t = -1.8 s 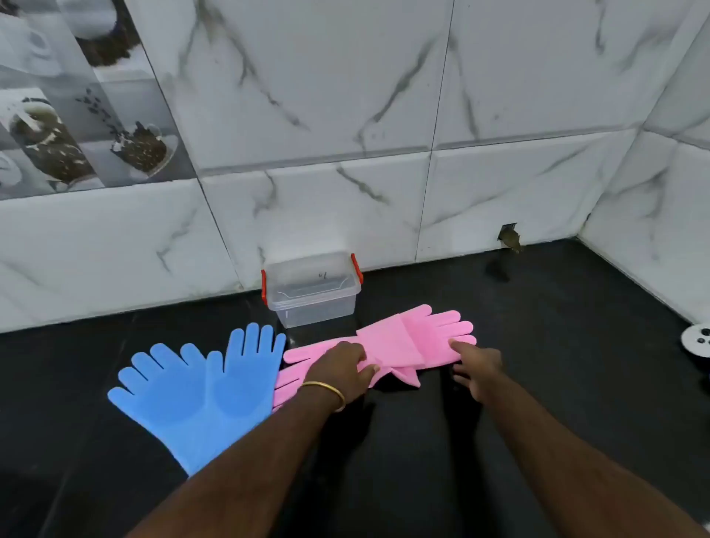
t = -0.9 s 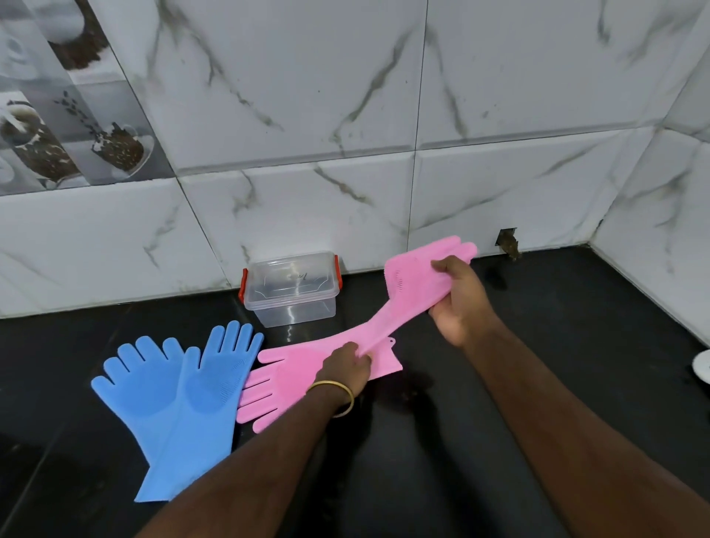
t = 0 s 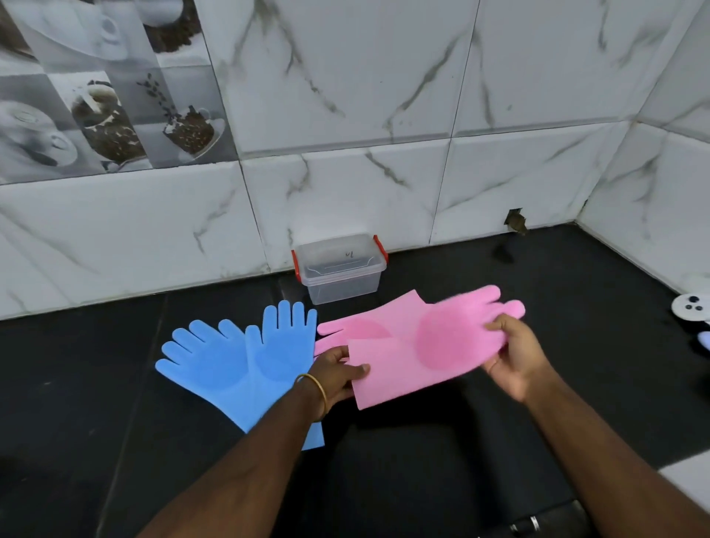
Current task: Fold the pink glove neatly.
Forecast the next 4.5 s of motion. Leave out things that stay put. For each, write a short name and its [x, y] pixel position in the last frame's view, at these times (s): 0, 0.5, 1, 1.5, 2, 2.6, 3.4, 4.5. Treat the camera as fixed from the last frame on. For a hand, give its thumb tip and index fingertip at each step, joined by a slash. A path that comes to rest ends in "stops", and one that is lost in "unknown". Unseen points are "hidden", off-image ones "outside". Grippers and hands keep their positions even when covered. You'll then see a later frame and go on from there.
pink rubber glove: [433, 344] [442, 382] [432, 392] [432, 392] [432, 392] [432, 392] [432, 392] hidden
pink rubber glove: [368, 326] [368, 326] [368, 326] [386, 328] [371, 314] [435, 259] [463, 356] [446, 385]
left hand: [370, 368]/[363, 352] [383, 387]/[369, 377] [377, 395]/[365, 389] [390, 256]/[386, 293] [374, 242]/[382, 248] [408, 186]/[414, 179] [398, 391]/[389, 343] [370, 370]/[360, 357]
right hand: [486, 324]/[470, 311] [500, 360]/[521, 353] [425, 327]/[447, 320] [395, 283]/[410, 264] [373, 249]/[384, 234] [387, 236]/[402, 225] [602, 337]/[526, 316] [499, 358]/[509, 363]

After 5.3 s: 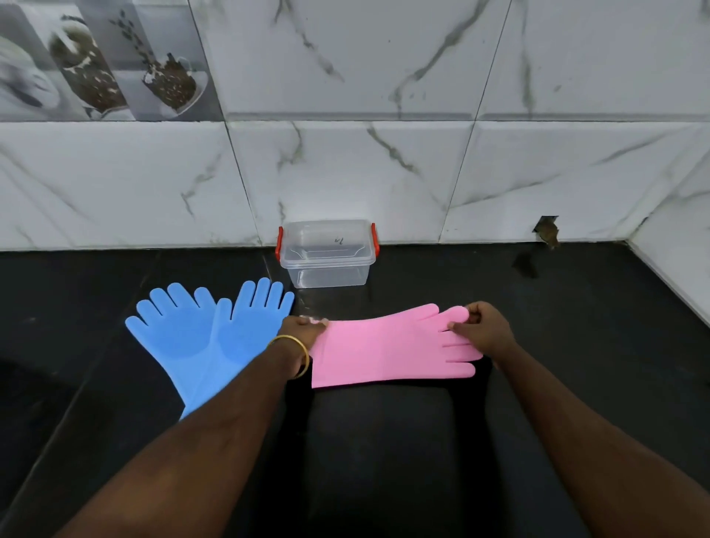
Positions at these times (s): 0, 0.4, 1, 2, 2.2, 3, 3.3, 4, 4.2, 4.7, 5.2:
pink rubber glove: hidden hidden hidden [418, 325] [430, 326] [429, 323] [447, 302] [430, 336] [432, 337] [447, 358] [466, 247]
pink rubber glove: [390, 348] [388, 346] [416, 342] hidden hidden hidden hidden hidden hidden hidden hidden
left hand: [326, 323]/[311, 323] [334, 363]/[326, 345] [352, 348]/[335, 303] [472, 366]/[443, 322] [420, 360]/[420, 320] [422, 332]/[415, 322] [457, 321]/[461, 323] [410, 339]/[407, 344] [412, 332]/[406, 330] [425, 351]/[422, 352] [440, 263]/[431, 252]
right hand: [450, 326]/[463, 320] [377, 350]/[407, 309] [364, 315]/[391, 295] [461, 335]/[451, 326] [445, 352]/[438, 356] [433, 330]/[433, 334] [451, 282]/[430, 301] [451, 328]/[441, 323] [462, 325]/[446, 325] [485, 350]/[472, 359] [502, 258]/[495, 252]

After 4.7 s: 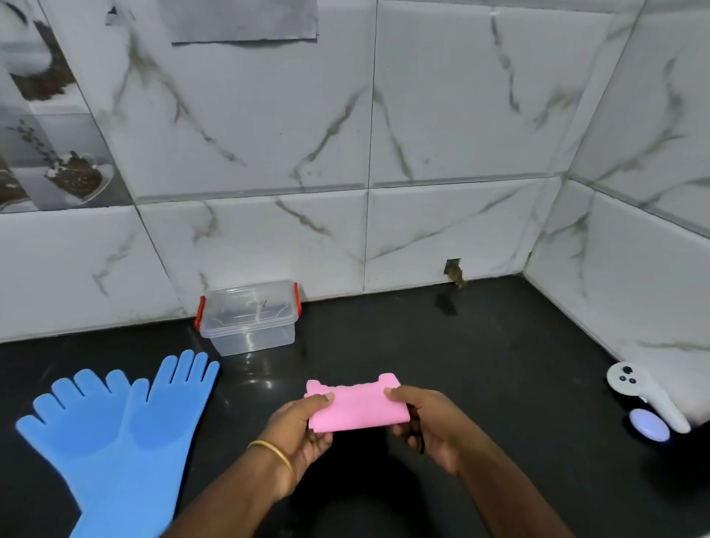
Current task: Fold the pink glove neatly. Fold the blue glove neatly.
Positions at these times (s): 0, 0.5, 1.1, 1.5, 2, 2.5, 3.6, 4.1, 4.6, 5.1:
pink rubber glove: [356, 406] [358, 299] [358, 404] [353, 403] stops
blue rubber glove: [150, 455] [150, 455] [150, 455] [150, 455] [150, 455] [150, 455] [118, 460] [104, 468] [137, 411] [173, 439]
blue rubber glove: [81, 435] [81, 435] [81, 435] [81, 435] [81, 435] [81, 435] [72, 427] [41, 425] stops
left hand: [335, 403]/[336, 405] [338, 316]/[330, 307] [337, 421]/[318, 409] [343, 424]/[329, 388] [344, 399]/[336, 365] [320, 413]/[299, 362] [36, 435]/[41, 416] [116, 418]/[116, 401] [86, 456]/[114, 429] [121, 439]/[132, 415]
right hand: [388, 393]/[381, 403] [391, 305]/[386, 300] [394, 411]/[403, 395] [362, 414]/[365, 378] [359, 387]/[362, 353] [347, 387]/[362, 351] [141, 418]/[154, 417] [142, 416]/[140, 416] [200, 369]/[197, 357] [251, 420]/[258, 408]

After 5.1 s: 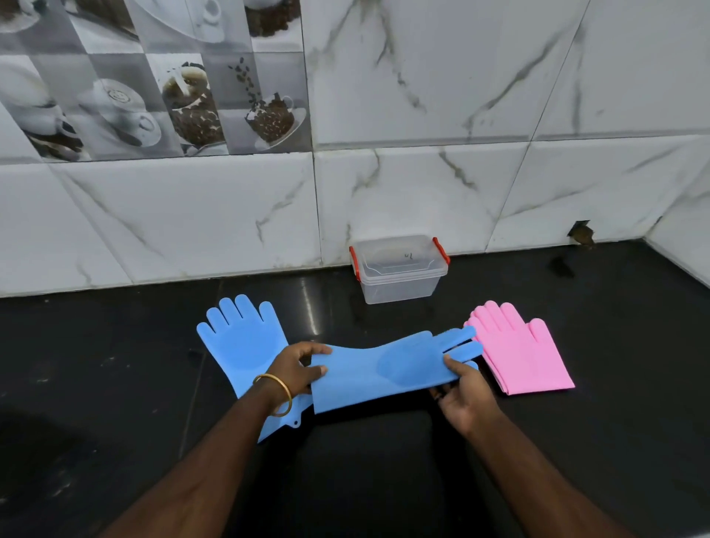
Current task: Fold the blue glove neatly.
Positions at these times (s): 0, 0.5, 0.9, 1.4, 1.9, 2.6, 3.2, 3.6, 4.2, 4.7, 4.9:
blue rubber glove: [390, 369] [386, 377] [390, 384] [390, 384] [390, 384] [390, 384] [390, 384] [390, 384] [390, 384] hidden hidden
blue rubber glove: [250, 353] [250, 353] [248, 352] [233, 325] [276, 291] [413, 279] [399, 330] [393, 368] [393, 371] stops
left hand: [326, 368]/[330, 348] [324, 424]/[305, 371] [297, 415]/[300, 386] [255, 330]/[270, 308] [283, 216]/[279, 198] [371, 247]/[372, 231] [332, 350]/[337, 318] [320, 409]/[322, 363] [322, 413]/[315, 362] [326, 365]/[305, 343] [325, 374]/[313, 360]
right hand: [441, 359]/[440, 350] [448, 374]/[469, 369] [388, 384]/[425, 362] [334, 403]/[347, 382] [262, 396]/[269, 366] [422, 305]/[413, 300] [458, 315]/[445, 314] [446, 351]/[436, 346] [459, 369]/[467, 354] [421, 367]/[437, 338] [369, 361]/[388, 328]

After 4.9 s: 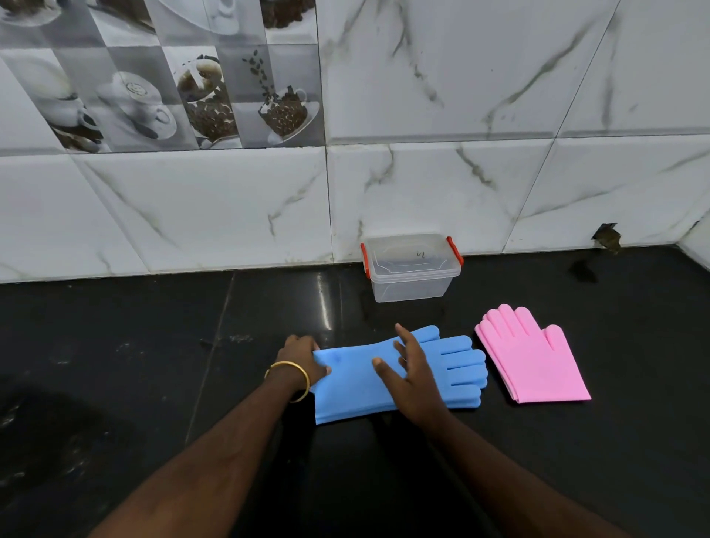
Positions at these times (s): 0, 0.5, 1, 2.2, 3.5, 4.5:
blue rubber glove: hidden hidden [384, 380] [458, 367] [344, 351] [308, 374]
blue rubber glove: [394, 375] [404, 372] [438, 366] hidden hidden hidden
left hand: [330, 371]/[318, 356] [331, 377]/[318, 333] [386, 358]/[372, 318] [439, 360]/[422, 333] [346, 328]/[338, 330] [291, 387]/[282, 377]
right hand: [373, 361]/[395, 328] [349, 348]/[373, 318] [392, 321]/[387, 319] [459, 368]/[446, 365] [368, 340]/[363, 338] [339, 388]/[346, 364]

